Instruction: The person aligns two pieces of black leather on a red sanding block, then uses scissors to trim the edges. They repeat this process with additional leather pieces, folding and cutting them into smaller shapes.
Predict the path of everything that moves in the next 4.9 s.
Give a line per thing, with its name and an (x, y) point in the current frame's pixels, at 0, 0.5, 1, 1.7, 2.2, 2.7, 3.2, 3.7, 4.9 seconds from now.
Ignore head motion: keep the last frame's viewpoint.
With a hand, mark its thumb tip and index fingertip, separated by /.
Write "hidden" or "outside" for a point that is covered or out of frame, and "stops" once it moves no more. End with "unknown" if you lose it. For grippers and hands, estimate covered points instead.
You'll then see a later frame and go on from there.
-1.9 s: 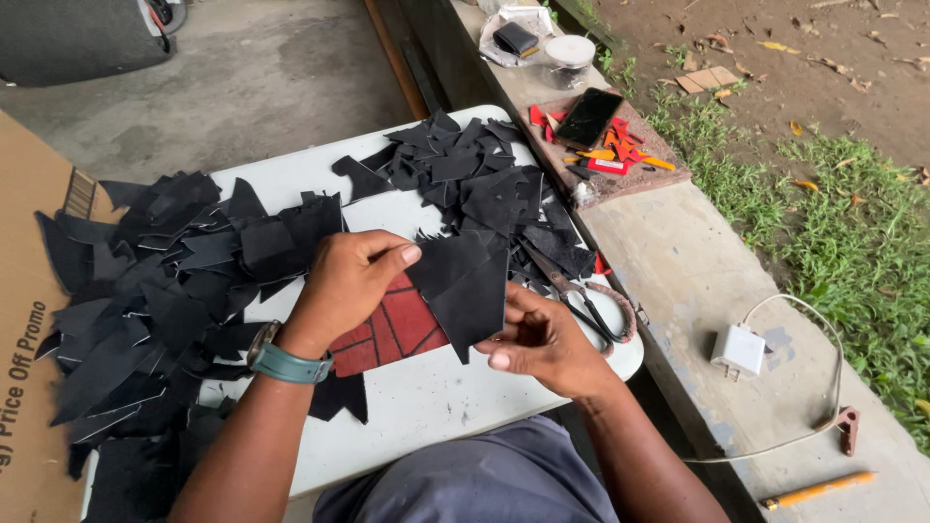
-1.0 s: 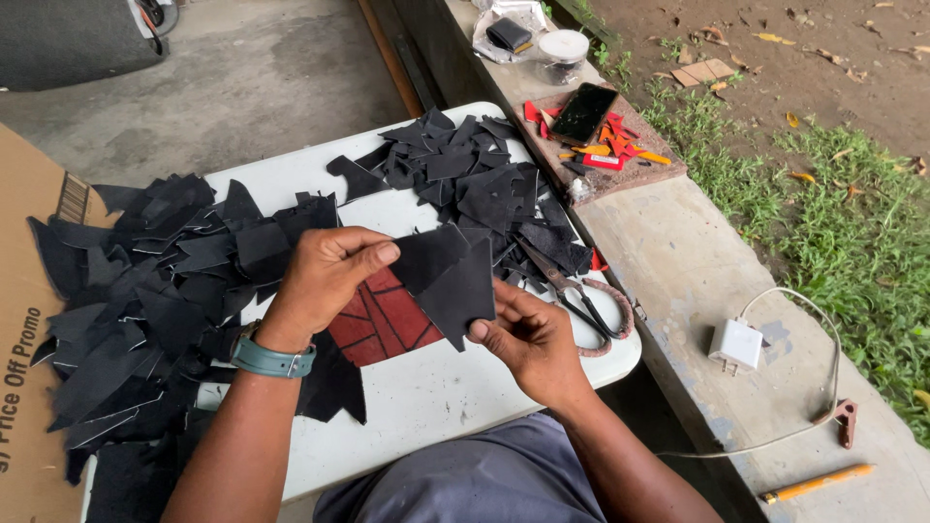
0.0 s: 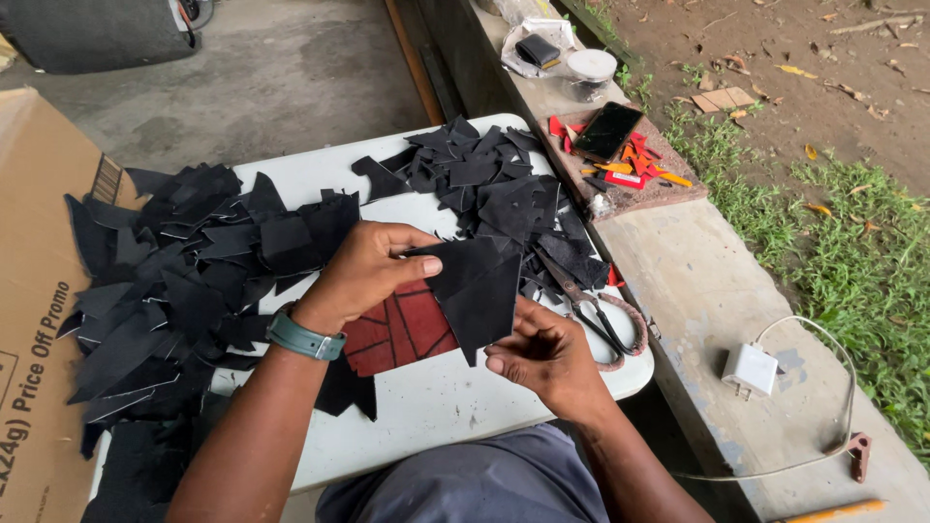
angular black leather piece: (477, 288) (490, 304) (508, 315) (563, 292) (567, 282) (568, 281) (569, 278) (570, 278) (578, 275)
pointed black leather patchwork piece: (346, 389) (346, 389) (346, 389) (359, 356) (485, 280) (496, 275) (499, 271) (495, 274) (508, 269)
red patchwork panel: (395, 328) (395, 328) (442, 331) (464, 287) (526, 280) (494, 285) (463, 289) (435, 293) (450, 263)
left hand: (440, 261)/(445, 245) (460, 278)/(463, 264) (468, 277)/(469, 254) (355, 350)/(350, 335) (463, 268)/(455, 251) (475, 263)/(463, 243) (480, 256)/(465, 242) (463, 231)/(459, 235) (344, 235)/(368, 245)
right hand: (491, 364)/(493, 296) (500, 340)/(499, 311) (506, 320)/(509, 304) (558, 295)/(563, 275) (560, 284)/(564, 267) (560, 283)/(565, 267) (562, 280)/(565, 262) (564, 282)/(568, 262) (574, 278)/(576, 256)

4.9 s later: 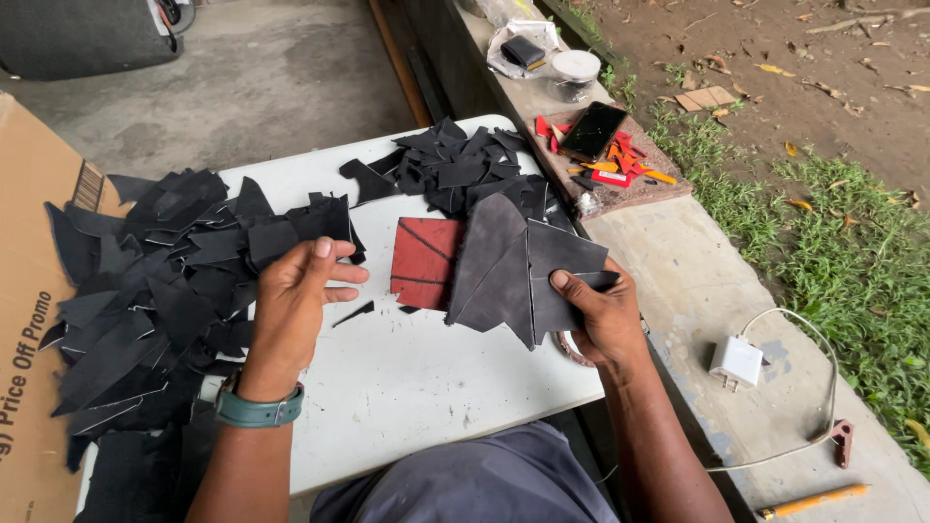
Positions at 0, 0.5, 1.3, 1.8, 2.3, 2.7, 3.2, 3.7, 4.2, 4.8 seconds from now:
angular black leather piece: (562, 273) (559, 274) (542, 283) (538, 288) (529, 297) (509, 312) (476, 340) (498, 353) (527, 382) (532, 382)
pointed black leather patchwork piece: (491, 269) (485, 273) (467, 291) (461, 292) (456, 303) (439, 320) (418, 350) (456, 347) (474, 355) (499, 354)
red patchwork panel: (433, 264) (419, 272) (357, 305) (362, 304) (373, 314) (364, 330) (353, 355) (425, 365) stops
left hand: (327, 240)/(352, 250) (315, 237)/(355, 247) (330, 253)/(394, 255) (345, 263)/(388, 253) (344, 271)/(383, 269) (387, 305)/(388, 283) (393, 359)/(362, 319) (430, 335)/(443, 306) (489, 339)/(499, 314) (500, 339)/(511, 305)
right hand: (558, 277)/(560, 254) (551, 277)/(555, 258) (538, 287)/(538, 268) (535, 292)/(535, 269) (528, 302)/(526, 276) (505, 315)/(503, 296) (477, 344)/(487, 303) (500, 340)/(502, 327) (519, 350)/(511, 334) (522, 349)/(521, 339)

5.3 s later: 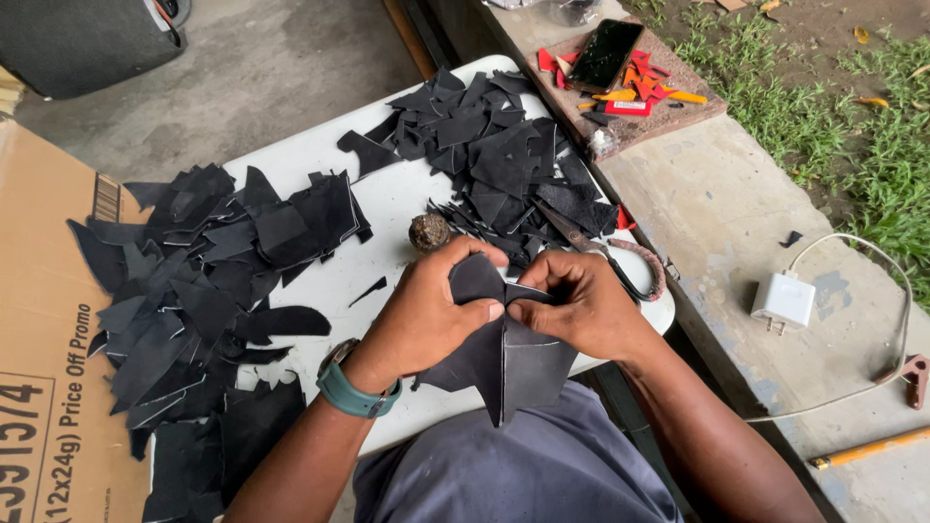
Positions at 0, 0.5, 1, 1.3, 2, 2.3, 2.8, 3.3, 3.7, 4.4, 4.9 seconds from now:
angular black leather piece: (535, 356) (531, 349) (509, 363) (545, 332) (557, 250) (555, 249) (557, 242) (555, 247) (557, 239) (545, 248) (544, 245)
pointed black leather patchwork piece: (468, 341) (467, 335) (473, 297) (481, 311) (479, 233) (468, 230) (469, 221) (465, 221) (470, 215) (461, 233) (459, 228)
left hand: (495, 304)/(498, 266) (488, 286)/(487, 248) (491, 290)/(487, 263) (437, 335)/(477, 268) (495, 267)/(502, 265) (495, 267)/(495, 250) (493, 264)/(493, 258) (488, 261)/(487, 233) (493, 257)/(490, 243) (483, 279)/(484, 247) (487, 276)/(480, 254)
right hand: (516, 312)/(523, 299) (519, 294)/(518, 291) (502, 300)/(513, 301) (537, 269)/(538, 269) (542, 284)/(535, 250) (539, 274)/(529, 251) (534, 271)/(532, 235) (537, 272)/(531, 245) (525, 259)/(530, 236) (524, 283)/(521, 257) (518, 283)/(526, 241)

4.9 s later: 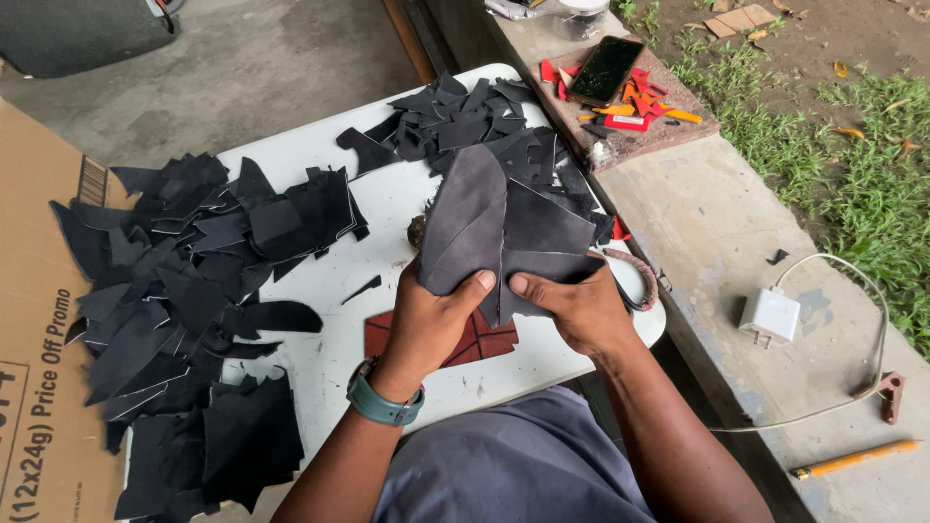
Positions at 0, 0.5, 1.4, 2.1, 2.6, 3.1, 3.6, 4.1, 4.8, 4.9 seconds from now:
angular black leather piece: (548, 247) (552, 240) (544, 220) (543, 224) (551, 225) (555, 230) (544, 242) (527, 255) (517, 288) (514, 279)
pointed black leather patchwork piece: (465, 225) (468, 224) (461, 206) (452, 215) (452, 218) (459, 208) (451, 228) (441, 252) (452, 275) (455, 268)
left hand: (490, 274)/(484, 253) (492, 272)/(470, 246) (493, 290)/(491, 264) (489, 295)/(496, 268) (491, 299)/(495, 271) (494, 290)/(496, 298) (484, 296)/(482, 282) (481, 316)/(483, 288) (476, 299)/(477, 284) (471, 300)/(466, 284)
right hand: (520, 283)/(529, 242) (516, 283)/(525, 268) (525, 286)/(520, 279) (518, 297)/(513, 290) (528, 305)/(521, 282) (515, 290)/(510, 287) (516, 309)/(509, 295) (505, 310)/(502, 306) (497, 298)/(504, 273) (494, 287)/(509, 275)

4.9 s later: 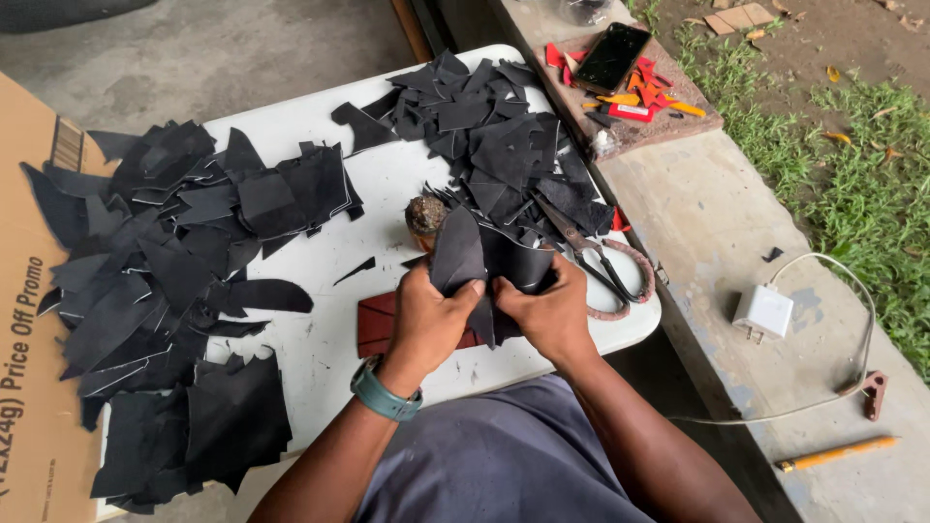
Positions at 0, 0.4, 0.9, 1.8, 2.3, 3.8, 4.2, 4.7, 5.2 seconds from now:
angular black leather piece: (517, 276) (472, 282) (465, 286) (465, 276) (465, 268) (479, 315) (510, 314) (458, 330) (362, 241)
pointed black leather patchwork piece: (459, 261) (427, 276) (423, 280) (416, 273) (414, 269) (435, 320) (447, 332) (446, 272) (435, 229)
left hand: (473, 294)/(469, 278) (438, 309)/(407, 265) (439, 316)/(425, 257) (441, 316)/(434, 269) (442, 312)/(431, 265) (431, 324)/(418, 288) (422, 320)/(410, 279) (439, 314)/(429, 304) (428, 276)/(404, 235)
right hand: (497, 282)/(512, 272) (474, 370)/(470, 322) (456, 363)/(446, 319) (462, 353)/(453, 306) (455, 337)/(453, 291) (469, 360)/(466, 349) (494, 333)/(514, 273) (525, 292)/(523, 249) (610, 304)/(619, 286)

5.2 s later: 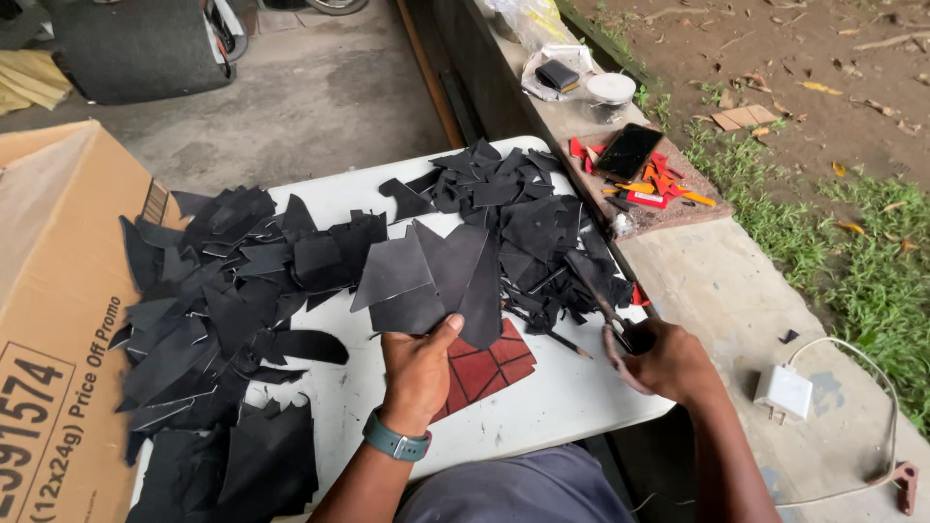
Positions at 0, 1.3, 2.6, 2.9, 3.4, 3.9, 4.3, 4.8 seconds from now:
angular black leather piece: (400, 283) (398, 246) (427, 265) (442, 278) (441, 294) (452, 304) (418, 305) (449, 328)
pointed black leather patchwork piece: (465, 276) (470, 208) (497, 229) (506, 242) (511, 258) (520, 275) (486, 315) (513, 340)
large scissors with wrapped handles: (616, 323) (525, 334) (544, 324) (551, 322) (556, 319) (565, 309) (611, 320) (608, 339)
left hand: (457, 318)/(437, 279) (495, 261)/(492, 253) (500, 285)/(501, 284) (508, 297)/(507, 295) (513, 311)/(510, 301) (521, 328)/(521, 317) (460, 353)/(459, 336) (469, 374)/(462, 348)
right hand: (626, 354)/(634, 337) (496, 340)/(507, 340) (515, 328)/(511, 341) (517, 326)/(519, 327) (524, 321)/(525, 336) (539, 312)/(529, 320) (616, 347)/(632, 321) (505, 358)/(507, 322)

